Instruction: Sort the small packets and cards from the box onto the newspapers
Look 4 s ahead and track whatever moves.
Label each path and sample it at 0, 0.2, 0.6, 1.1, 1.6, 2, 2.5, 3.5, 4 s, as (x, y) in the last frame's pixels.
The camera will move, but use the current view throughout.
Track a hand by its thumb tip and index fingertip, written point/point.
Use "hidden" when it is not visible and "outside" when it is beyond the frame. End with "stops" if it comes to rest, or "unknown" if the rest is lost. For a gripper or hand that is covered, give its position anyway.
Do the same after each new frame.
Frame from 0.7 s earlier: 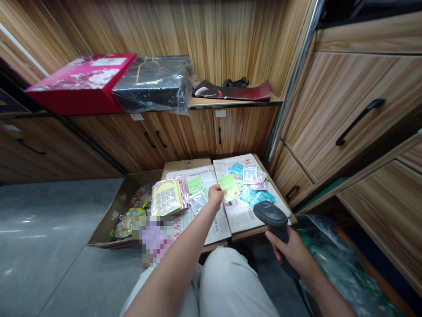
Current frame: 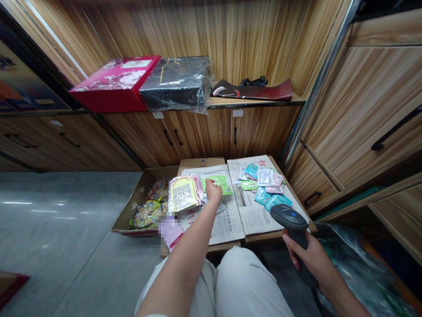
black handheld barcode scanner: (296, 232) (296, 230) (296, 231) (296, 229) (306, 224) (306, 221) (302, 226) (293, 234) (296, 230)
green sachet: (220, 183) (211, 184) (209, 184) (209, 183) (209, 183) (209, 183) (209, 183) (209, 183) hidden
teal sachet: (252, 171) (252, 171) (252, 171) (252, 171) (252, 171) (252, 168) (243, 184) (240, 193) hidden
left hand: (219, 187)/(215, 182) (208, 189)/(210, 184) (218, 192)/(220, 190) (226, 193)/(224, 189) (247, 179)/(246, 177) (250, 171)/(245, 170) (239, 178)/(235, 178) (239, 183)/(236, 185) unknown
right hand: (282, 234)/(284, 235) (281, 234)/(285, 235) (281, 235)/(286, 235) (283, 232)/(285, 233) (293, 225)/(294, 228) (294, 222)/(295, 226) (290, 227)/(288, 227) (282, 241)/(285, 237) (282, 236)/(287, 235)

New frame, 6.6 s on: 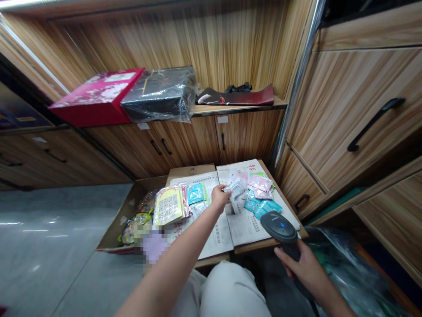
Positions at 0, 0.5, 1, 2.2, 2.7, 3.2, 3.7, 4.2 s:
black handheld barcode scanner: (287, 240) (280, 246) (278, 247) (278, 249) (288, 248) (303, 242) (296, 242) (288, 244)
silver-white sachet: (236, 188) (232, 195) (230, 200) (195, 212) (199, 213) stops
teal sachet: (252, 204) (252, 204) (252, 204) (252, 204) (252, 204) (252, 204) (251, 200) (230, 194)
left hand: (233, 192)/(231, 189) (228, 196)/(227, 193) (227, 201)/(226, 197) (212, 229)/(215, 211) (230, 216)/(231, 207) (251, 204)/(245, 201) (248, 207)/(242, 201) (230, 205)/(226, 200)
right hand: (274, 246)/(281, 248) (267, 255)/(274, 254) (265, 255)/(272, 255) (265, 258)/(273, 257) (274, 254)/(280, 251) (289, 247)/(293, 245) (282, 247)/(286, 246) (274, 250)/(280, 252)

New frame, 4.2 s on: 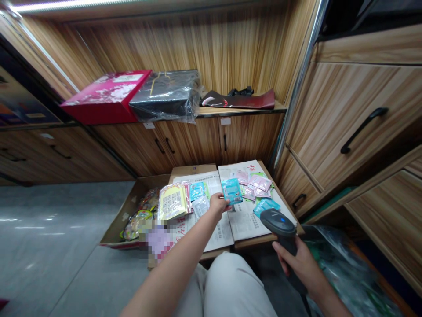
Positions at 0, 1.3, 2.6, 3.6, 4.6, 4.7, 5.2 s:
teal sachet: (231, 191) (199, 191) (198, 190) (198, 190) (198, 190) (198, 190) hidden
pink sachet: (244, 178) (244, 178) (244, 178) (239, 183) (245, 205) (245, 204) (203, 190)
left hand: (231, 202)/(227, 197) (198, 198)/(199, 193) (230, 197)/(230, 195) (239, 191)/(232, 186) (248, 215)/(236, 212) (247, 214)/(236, 211) (201, 196)/(195, 190)
right hand: (272, 241)/(278, 244) (266, 240)/(271, 239) (278, 238)/(282, 238) (279, 237)/(280, 237) (269, 230)/(271, 235) (269, 230)/(270, 234) (270, 234)/(271, 236)

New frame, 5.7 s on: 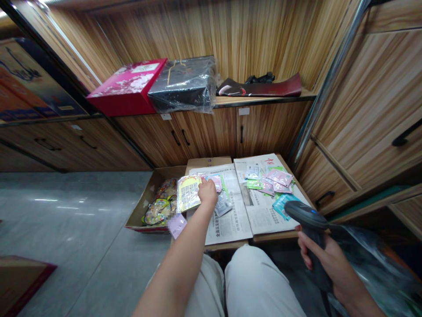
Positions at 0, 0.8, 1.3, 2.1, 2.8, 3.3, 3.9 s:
silver-white sachet: (253, 172) (253, 172) (255, 170) (255, 191) (257, 197) (232, 191) (221, 201)
left hand: (211, 189)/(211, 185) (241, 188)/(240, 187) (254, 174)/(246, 171) (249, 189)/(246, 188) (248, 193)/(250, 192) (226, 192)/(227, 186) (220, 195)/(225, 195)
right hand: (297, 231)/(296, 231) (300, 230)/(300, 230) (303, 226)/(304, 228) (299, 234)/(304, 236) (295, 231)/(298, 235) (295, 233)/(297, 233) (292, 233)/(294, 233)

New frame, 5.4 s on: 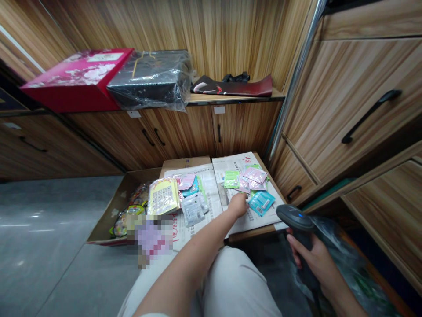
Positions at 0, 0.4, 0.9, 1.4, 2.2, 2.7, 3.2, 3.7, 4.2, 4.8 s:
black handheld barcode scanner: (301, 232) (302, 233) (283, 230) (282, 235) (280, 236) (278, 236) (282, 231) (289, 228) (284, 231) (278, 233)
teal sachet: (261, 202) (263, 203) (232, 191) (227, 187) (192, 188) (188, 195) (195, 199) stops
green sachet: (231, 178) (231, 178) (231, 178) (231, 178) (231, 178) (231, 178) (231, 178) (231, 179) (225, 184) (226, 188)
left hand: (249, 206)/(248, 200) (258, 210)/(252, 198) (233, 200)/(228, 197) (229, 198)/(224, 195) (189, 194)/(186, 189) (179, 199)/(176, 192) (220, 192)/(220, 189) (233, 187)/(225, 183) (227, 195)/(222, 191) (227, 199)/(222, 197)
right hand: (286, 234)/(289, 232) (288, 233)/(290, 232) (271, 235)/(273, 233) (268, 241)/(271, 239) (265, 241)/(270, 239) (264, 241)/(270, 242) (270, 236)/(273, 235) (278, 232)/(279, 230) (271, 238)/(277, 241) (265, 239)/(267, 239)

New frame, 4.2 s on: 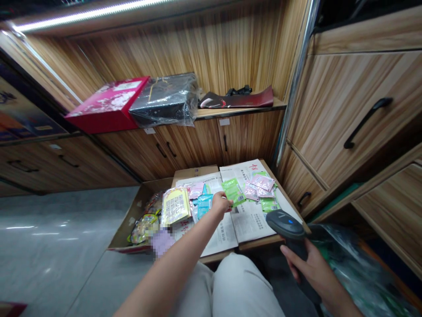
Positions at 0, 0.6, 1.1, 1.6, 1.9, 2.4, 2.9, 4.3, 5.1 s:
green sachet: (233, 191) (234, 195) (225, 189) (198, 197) (200, 200) (196, 203) stops
pink sachet: (251, 191) (251, 191) (251, 191) (251, 191) (251, 191) (251, 191) (251, 191) (233, 195) (231, 191)
left hand: (236, 202)/(230, 198) (236, 206)/(231, 204) (224, 199)/(222, 198) (194, 205)/(191, 200) (192, 204)/(192, 198) (219, 219)/(217, 205) (222, 213)/(220, 201) (236, 206)/(233, 201) (234, 200)/(230, 197)
right hand: (280, 244)/(286, 248) (273, 244)/(276, 245) (272, 246)/(279, 247) (272, 245)/(279, 247) (272, 245)/(277, 245) (271, 245)/(279, 247) (276, 244)/(280, 245) (279, 243)/(282, 243) (274, 245)/(279, 245)

